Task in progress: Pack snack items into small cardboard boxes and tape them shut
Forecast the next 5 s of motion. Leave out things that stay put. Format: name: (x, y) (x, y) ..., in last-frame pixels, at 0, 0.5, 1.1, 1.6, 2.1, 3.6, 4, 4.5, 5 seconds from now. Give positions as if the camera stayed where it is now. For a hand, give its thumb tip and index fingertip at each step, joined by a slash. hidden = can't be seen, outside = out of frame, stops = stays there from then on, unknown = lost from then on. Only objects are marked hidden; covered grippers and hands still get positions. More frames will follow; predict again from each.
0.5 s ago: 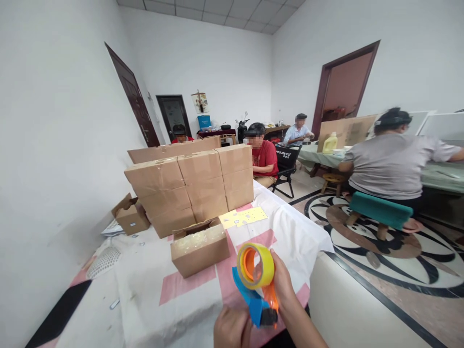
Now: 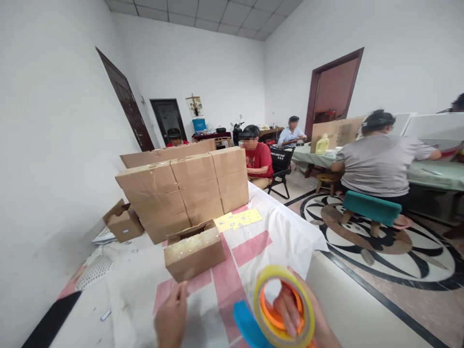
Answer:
blue-orange tape dispenser with yellow roll: (277, 314) (239, 308) (254, 262) (263, 230) stops
strip of clear tape: hidden (220, 254) (190, 259) (199, 257) (208, 255) (203, 233) hidden hidden hidden
left hand: (193, 291)/(197, 293) (238, 287)/(216, 248) (201, 256)/(192, 247) (190, 258)/(184, 257) (207, 261)/(210, 257) (198, 255)/(202, 240) stops
right hand: (292, 265)/(289, 308) (252, 285)/(239, 280) (249, 248)/(245, 253) (259, 214)/(261, 217) (206, 253)/(207, 251) (203, 230)/(206, 233) (220, 214)/(222, 209) (242, 222)/(242, 218) (243, 220)/(242, 217)

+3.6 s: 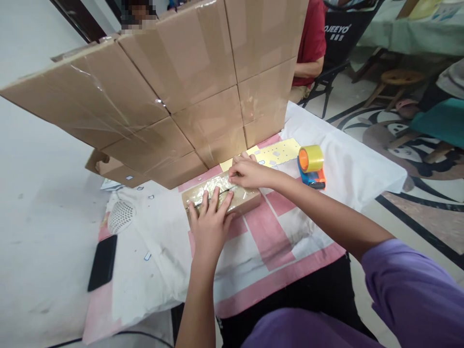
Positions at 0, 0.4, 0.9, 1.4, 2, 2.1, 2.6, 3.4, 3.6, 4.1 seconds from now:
small blue-edged white sticker: hidden hidden hidden (261, 163) hidden hidden hidden (270, 168) (273, 182) (259, 190)
right hand: (230, 179)/(235, 183) (251, 152)/(252, 144) (276, 157)/(275, 152) (277, 155)/(276, 151) (267, 163)/(260, 163) (267, 163)/(260, 164) (267, 169)/(263, 167) (272, 167)/(271, 173) (274, 179)/(272, 183) (261, 189)/(259, 189)

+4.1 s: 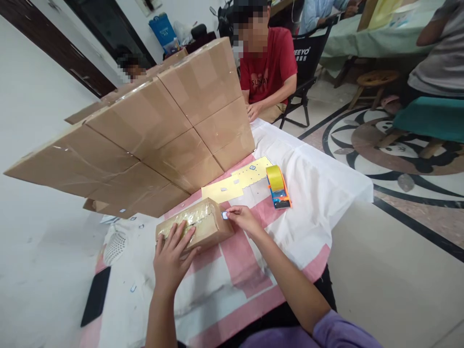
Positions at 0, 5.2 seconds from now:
small cardboard box: (194, 228) (240, 140)
small cardboard box: (105, 208) (46, 227)
left hand: (195, 244)/(194, 228) (85, 236)/(74, 235)
right hand: (225, 214)/(225, 214) (206, 174)/(208, 153)

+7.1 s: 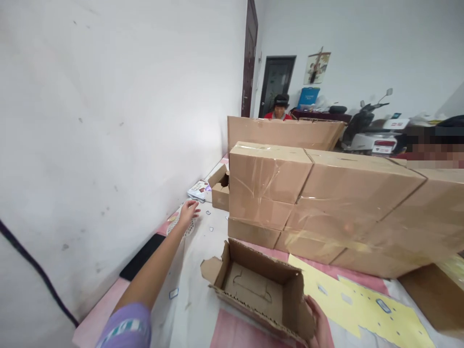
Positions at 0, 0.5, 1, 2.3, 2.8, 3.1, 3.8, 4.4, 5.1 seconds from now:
small cardboard box: (260, 290) (259, 292) (259, 293) (262, 293) (265, 301) (268, 303) (261, 299) outside outside
white snack packet: (199, 191) (192, 190) (181, 188) (280, 305) (280, 305) hidden hidden hidden hidden

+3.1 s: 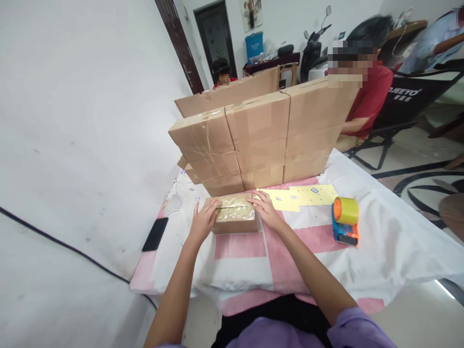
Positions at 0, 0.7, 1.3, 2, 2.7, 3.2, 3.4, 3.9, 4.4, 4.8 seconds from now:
blue-orange tape dispenser with yellow roll: (345, 220) (344, 220) (307, 243) (294, 244) (305, 259) (314, 271) (317, 276) (359, 245) (325, 222) (327, 218)
small cardboard box: (235, 213) (232, 214) (240, 235) (238, 240) stops
strip of clear tape: hidden hidden hidden hidden (310, 313) (312, 337) outside (253, 285) (258, 277) (270, 296)
left hand: (215, 210)/(220, 200) (240, 222)/(235, 203) (253, 241)/(250, 223) (297, 307)/(299, 307) (314, 335)/(308, 339) (313, 335)/(315, 338) (324, 344)/outside (250, 282)/(249, 286) (255, 270)/(256, 264) (267, 289)/(271, 296)
right hand: (253, 203)/(244, 200) (349, 217)/(352, 211) (329, 248)/(310, 240) (321, 276)/(304, 271) unknown

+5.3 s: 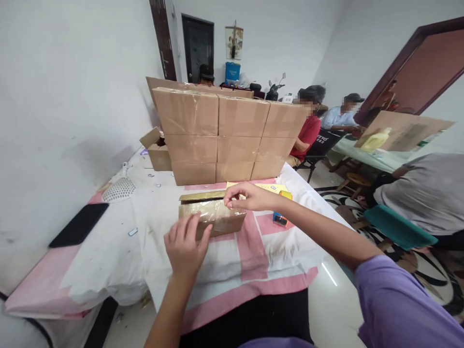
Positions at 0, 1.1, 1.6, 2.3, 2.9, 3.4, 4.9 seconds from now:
small blue-edged white sticker: hidden hidden hidden hidden hidden (258, 183) (258, 206)
right hand: (228, 204)/(227, 210) (206, 175)/(208, 162) (268, 188)/(269, 187) (251, 193)/(251, 191) (246, 189)/(249, 189) (259, 184)/(258, 184) (261, 204)/(255, 203)

